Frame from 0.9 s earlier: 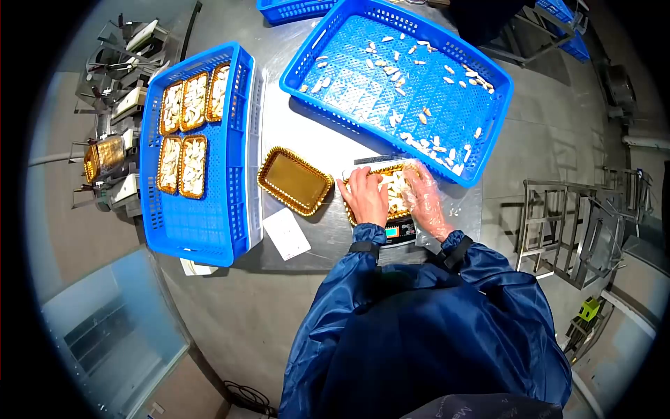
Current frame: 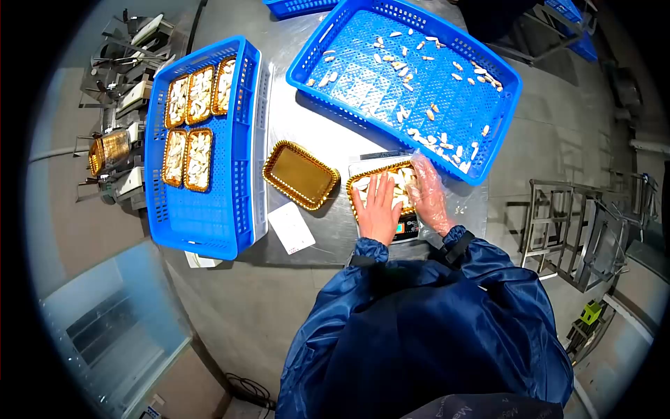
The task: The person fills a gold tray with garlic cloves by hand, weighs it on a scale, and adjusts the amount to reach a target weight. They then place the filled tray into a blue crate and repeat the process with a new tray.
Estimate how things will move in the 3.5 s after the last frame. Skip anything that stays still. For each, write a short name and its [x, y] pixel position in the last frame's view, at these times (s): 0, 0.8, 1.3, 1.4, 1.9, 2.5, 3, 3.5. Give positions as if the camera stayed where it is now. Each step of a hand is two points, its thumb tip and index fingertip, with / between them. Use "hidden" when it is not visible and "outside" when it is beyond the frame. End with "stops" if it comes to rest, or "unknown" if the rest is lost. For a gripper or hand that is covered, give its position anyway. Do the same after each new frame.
gold tray filled with garlic: [385, 191] [386, 190] [252, 199] [216, 202] [223, 179] [227, 151] stops
left hand: [399, 199]/[391, 177] [367, 207]/[350, 187] [226, 239]/[225, 220] [202, 243]/[203, 225] [204, 210]/[216, 202] [196, 187]/[210, 182] [184, 195]/[192, 190] [161, 233]/[165, 224]
right hand: [410, 183]/[415, 158] [424, 177]/[422, 175] [274, 153]/[285, 149] [224, 157]/[236, 151] [224, 141]/[230, 137] [228, 196]/[233, 195] [209, 200]/[216, 196] [182, 190]/[179, 179]

